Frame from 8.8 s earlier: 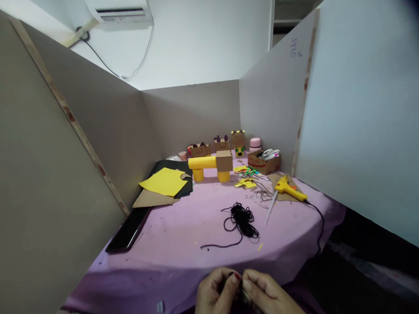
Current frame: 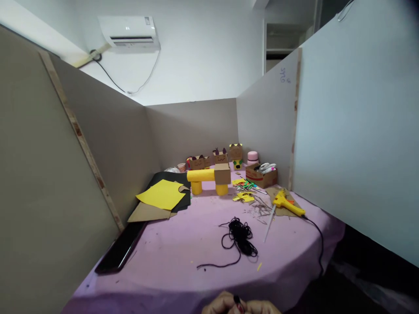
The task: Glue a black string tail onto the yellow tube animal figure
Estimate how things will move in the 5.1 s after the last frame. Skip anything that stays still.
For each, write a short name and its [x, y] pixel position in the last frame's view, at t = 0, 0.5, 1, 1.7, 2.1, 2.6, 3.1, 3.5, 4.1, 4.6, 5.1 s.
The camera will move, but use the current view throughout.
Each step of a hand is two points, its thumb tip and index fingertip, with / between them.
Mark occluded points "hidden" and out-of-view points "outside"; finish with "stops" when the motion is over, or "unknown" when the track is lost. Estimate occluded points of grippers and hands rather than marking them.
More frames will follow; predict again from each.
black yarn bundle: [241, 236] [237, 231] [226, 208] [260, 142] [251, 164] stops
short black string tail: hidden hidden [196, 221] [207, 208] [210, 209] [206, 208] [199, 206] [189, 207] [187, 206] [195, 209] [204, 209]
yellow tube animal figure: [209, 177] [209, 177] [209, 177] [209, 177] [209, 177] [209, 177] [207, 176] [207, 176] [208, 182] [211, 184] [214, 188]

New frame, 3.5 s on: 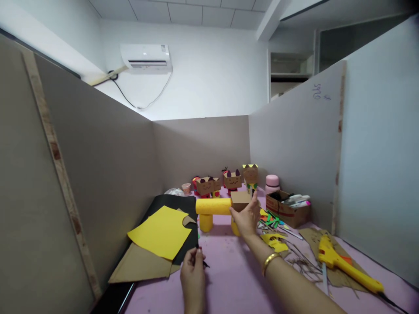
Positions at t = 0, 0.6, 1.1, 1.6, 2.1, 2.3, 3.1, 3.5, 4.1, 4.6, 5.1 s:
short black string tail: [202, 259] [198, 257] [209, 262] [224, 266] [218, 263] [219, 263] [220, 264] [211, 258] [216, 259] stops
yellow tube animal figure: [223, 208] [225, 216] [230, 220] [234, 225] [227, 221] [227, 220] [229, 219] stops
yellow hot glue gun: [340, 261] [340, 261] [340, 261] [340, 261] [340, 261] [340, 261] [340, 261] [340, 261] [326, 248] [338, 234] [295, 250]
brown cardboard scrap mat: [338, 273] [338, 273] [338, 273] [338, 273] [338, 273] [338, 273] [338, 273] [338, 273] [338, 273] [326, 258] [316, 266]
left hand: [201, 248]/[202, 252] [195, 246]/[194, 246] [207, 249]/[206, 248] [222, 253]/[223, 257] [216, 251]/[216, 253] [215, 250]/[214, 249] [217, 250]/[215, 245] [209, 248]/[207, 245] [224, 261]/[221, 261] [222, 264]/[224, 263] [223, 261]/[223, 259]
right hand: [232, 206]/[255, 192] [243, 199]/[257, 180] [241, 199]/[243, 177] [244, 202]/[241, 181] [239, 199]/[239, 178] [238, 198]/[238, 177] [238, 199]/[242, 181] [305, 192]/[304, 186] [332, 254]/[330, 243] [346, 253]/[338, 235] unknown

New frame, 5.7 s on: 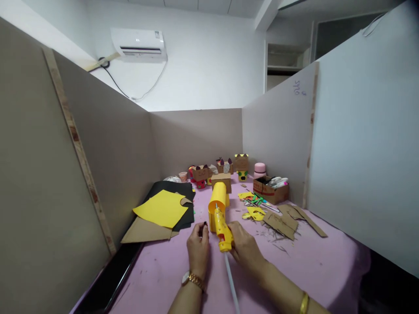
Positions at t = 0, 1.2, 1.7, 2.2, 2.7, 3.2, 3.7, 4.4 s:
right hand: [227, 240]/[224, 233] [230, 232]/[226, 229] stops

